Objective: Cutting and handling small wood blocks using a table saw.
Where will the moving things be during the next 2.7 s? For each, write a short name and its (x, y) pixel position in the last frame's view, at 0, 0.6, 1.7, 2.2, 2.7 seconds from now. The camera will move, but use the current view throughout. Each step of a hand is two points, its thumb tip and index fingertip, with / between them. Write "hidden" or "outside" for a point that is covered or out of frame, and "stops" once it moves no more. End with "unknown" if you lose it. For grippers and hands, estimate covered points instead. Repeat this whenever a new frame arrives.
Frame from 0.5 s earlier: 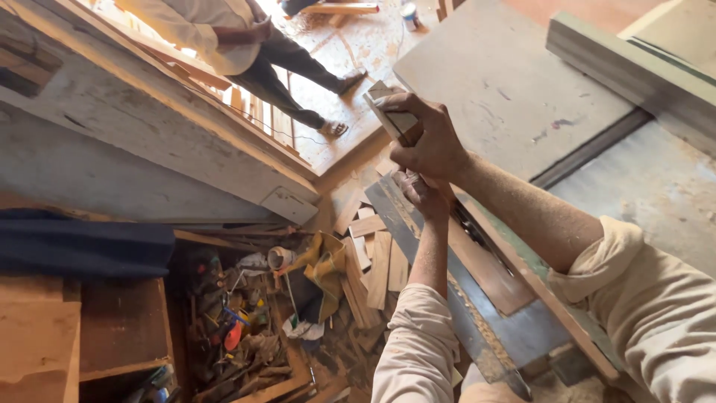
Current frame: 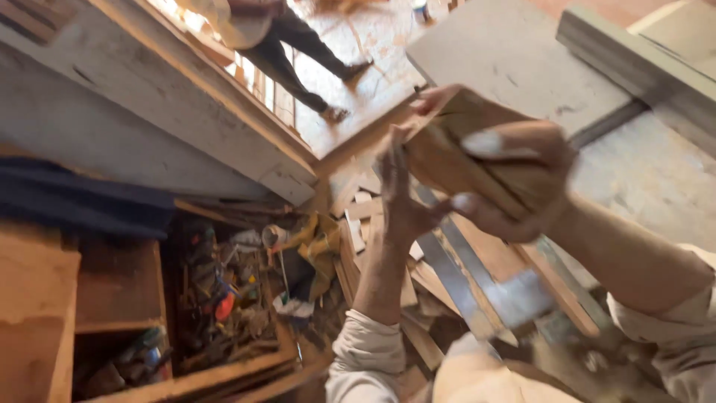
stack of wooden boards: (470, 157) (544, 291) (529, 213) (504, 200) (501, 193)
left hand: (454, 194)/(383, 134) (560, 347)/(620, 397) (504, 249)/(498, 228) (500, 239)/(494, 215) (499, 230)/(495, 212)
right hand: (453, 201)/(466, 144) (562, 357)/(525, 241) (533, 250)/(546, 178) (535, 219)/(510, 153) (531, 213)/(507, 154)

